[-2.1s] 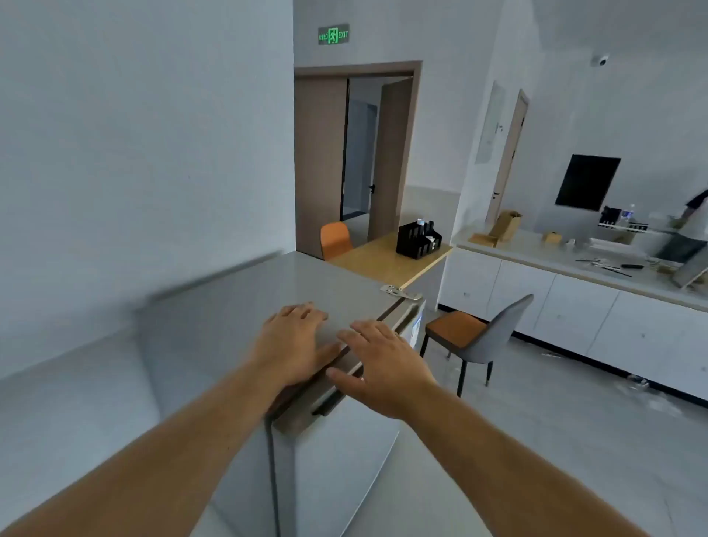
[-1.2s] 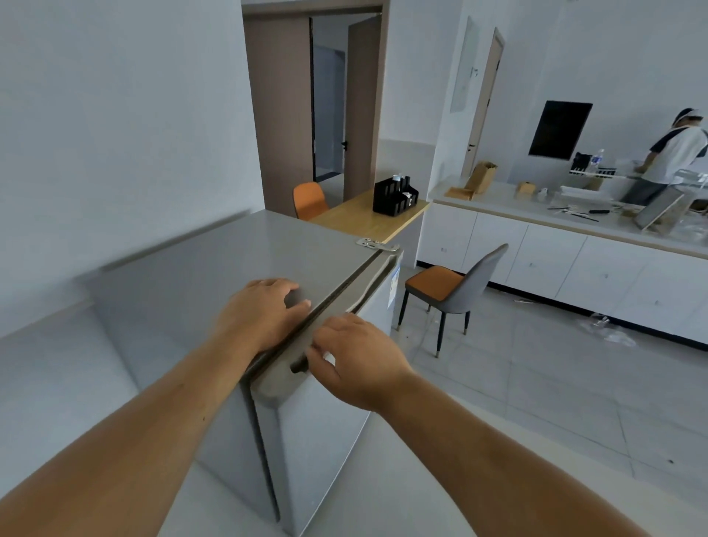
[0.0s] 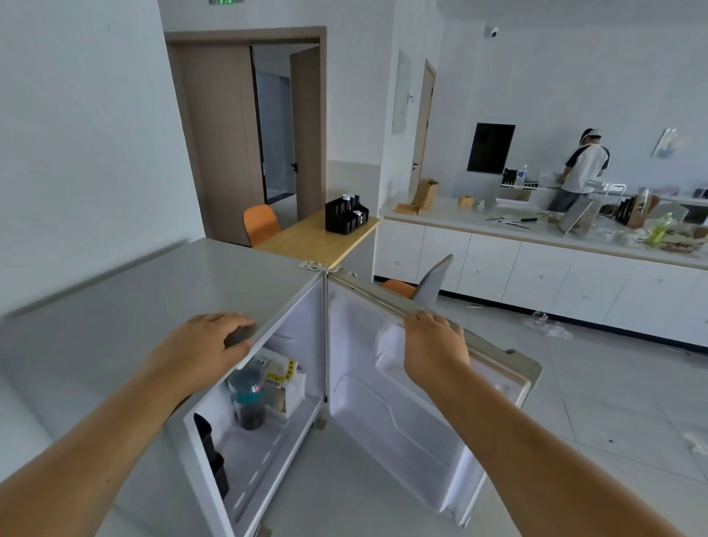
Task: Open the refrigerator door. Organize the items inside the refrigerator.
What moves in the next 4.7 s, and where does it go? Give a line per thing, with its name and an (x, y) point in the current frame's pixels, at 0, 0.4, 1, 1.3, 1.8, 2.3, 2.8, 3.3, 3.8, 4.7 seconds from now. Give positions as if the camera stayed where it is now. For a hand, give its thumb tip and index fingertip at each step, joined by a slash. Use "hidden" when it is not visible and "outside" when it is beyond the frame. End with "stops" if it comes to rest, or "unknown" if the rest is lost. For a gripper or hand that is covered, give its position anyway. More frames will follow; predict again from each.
mini fridge door: (415, 399) (423, 388) (424, 376) (424, 374) (417, 357) stops
clear plastic lid: (246, 379) (246, 379) (246, 379) (246, 379) (246, 379) (246, 379) (246, 379) (246, 377) (273, 416) hidden
left hand: (247, 340)/(248, 318) (248, 339)/(249, 318) (250, 338)/(247, 318) (251, 350)/(244, 325) (314, 439)/(316, 442) (280, 406)/(281, 401) (289, 397)/(291, 390) (234, 378)/(245, 383) (263, 422)/(261, 425) (240, 440)/(222, 446)
right hand: (422, 353)/(410, 326) (443, 340)/(420, 317) (453, 331)/(427, 297) (450, 331)/(432, 294) (336, 417)/(333, 426) (280, 383)/(295, 359) (291, 377)/(295, 355) (241, 400)/(243, 360) (266, 440)/(269, 395) (246, 438)/(232, 415)

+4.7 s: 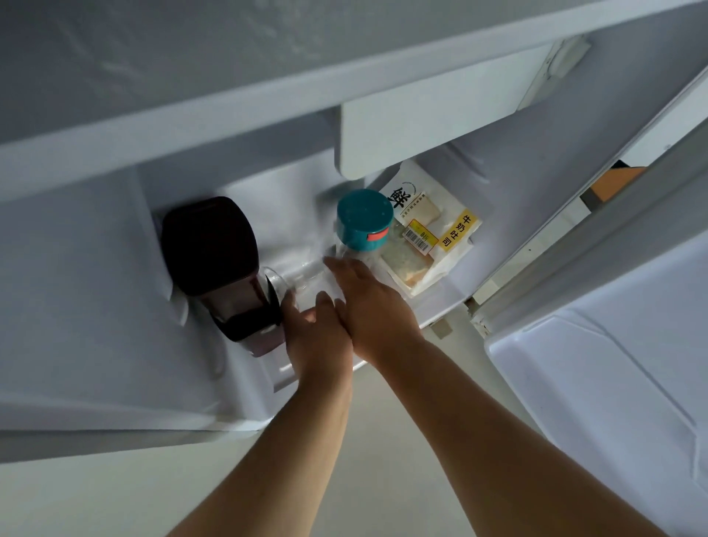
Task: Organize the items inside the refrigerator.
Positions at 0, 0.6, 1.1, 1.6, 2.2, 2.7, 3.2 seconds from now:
clear plastic cup: (299, 288) (385, 289) (411, 272) (398, 284) (383, 296) (385, 299) (386, 303)
dark-lidded container: (216, 255) (216, 255) (216, 255) (216, 255) (216, 255) (207, 252) (297, 220)
left hand: (320, 296)/(297, 285) (356, 323)/(369, 319) (354, 311)/(361, 318) (370, 303)/(375, 306) (346, 301)/(356, 302) (215, 275)/(286, 287) (316, 252)/(354, 273)
right hand: (330, 298)/(326, 251) (370, 293)/(394, 255) (387, 285)/(406, 247) (379, 296)/(399, 243) (385, 297)/(379, 269) (242, 225)/(266, 253) (334, 198)/(344, 223)

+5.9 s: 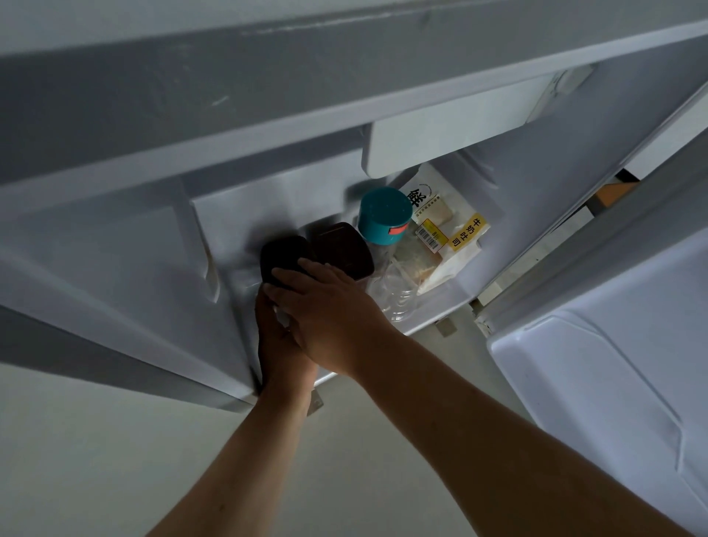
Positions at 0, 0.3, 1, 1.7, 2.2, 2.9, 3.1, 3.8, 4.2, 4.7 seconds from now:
clear plastic lid: (448, 407) (448, 407) (448, 407) (459, 412) (444, 407) (421, 390) (421, 390) (458, 405) outside outside
clear plastic cup: (393, 292) (393, 292) (411, 297) (420, 387) (416, 400) (409, 390) (410, 390) (452, 420) outside outside
dark-lidded container: (285, 264) (294, 281) stops
right hand: (285, 314)/(263, 280) (399, 300)/(389, 282) (426, 297)/(425, 283) (455, 409)/(458, 382) (418, 427)/(451, 367) (391, 411)/(423, 338) (384, 413)/(422, 337) (455, 384)/(440, 374) (481, 503)/(468, 503) (265, 509)/(271, 512)

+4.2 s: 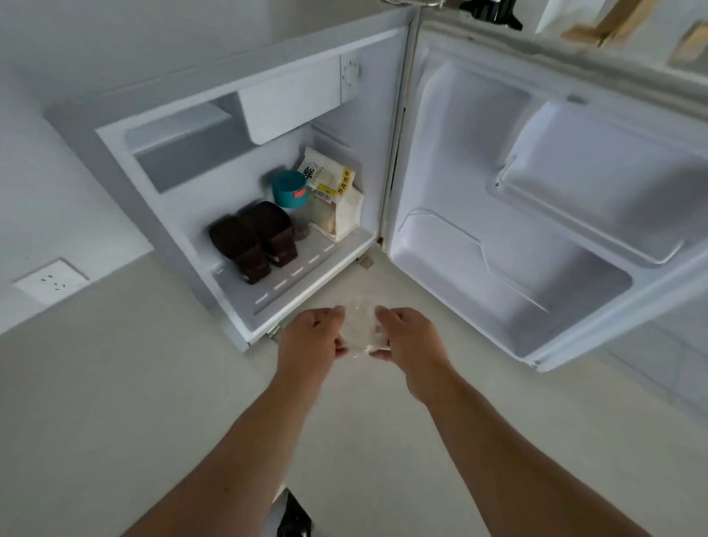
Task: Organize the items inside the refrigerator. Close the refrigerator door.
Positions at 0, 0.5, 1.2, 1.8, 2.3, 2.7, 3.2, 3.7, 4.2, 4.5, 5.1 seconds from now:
mini fridge door: (537, 194) (537, 194) (537, 194) (537, 194) (537, 194) (537, 194) (517, 233) (508, 247) (459, 260) (406, 265) (323, 249)
clear plastic lid: (361, 326) (225, 378) (163, 339) (142, 339) (140, 342) hidden hidden hidden hidden hidden hidden
clear plastic cup: (360, 333) (219, 388) (157, 345) (139, 343) (143, 351) hidden hidden hidden hidden hidden hidden
left hand: (338, 310)/(344, 316) (203, 368)/(217, 366) (151, 336)/(165, 329) (144, 340)/(144, 339) (274, 327)/(272, 294) (341, 179)/(317, 137) (262, 47)/(239, 3) (264, 77)/(252, 26) (222, 30)/(252, 29) (218, 32)/(254, 35) (239, 18)/(250, 32)
right hand: (378, 312)/(376, 322) (253, 367)/(260, 376) (202, 347)/(205, 355) (215, 342)/(228, 353) (283, 317)/(325, 286) (391, 179)/(449, 120) (619, 66)/(704, 10) (672, 133)/(706, 96) (591, 153)/(606, 201) (413, 142)/(410, 177) (174, 91)/(215, 105)

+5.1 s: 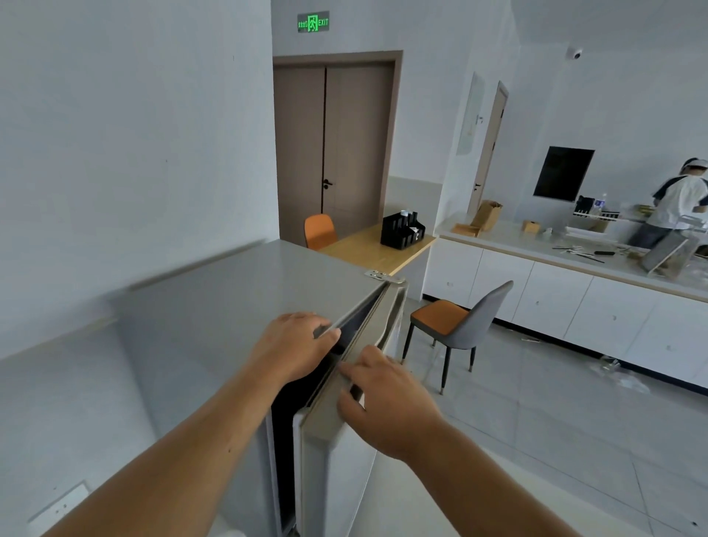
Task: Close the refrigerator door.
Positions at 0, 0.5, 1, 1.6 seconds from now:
mini fridge door: (348, 432) (332, 437) stops
right hand: (341, 387)/(338, 378) (313, 390)/(318, 372) stops

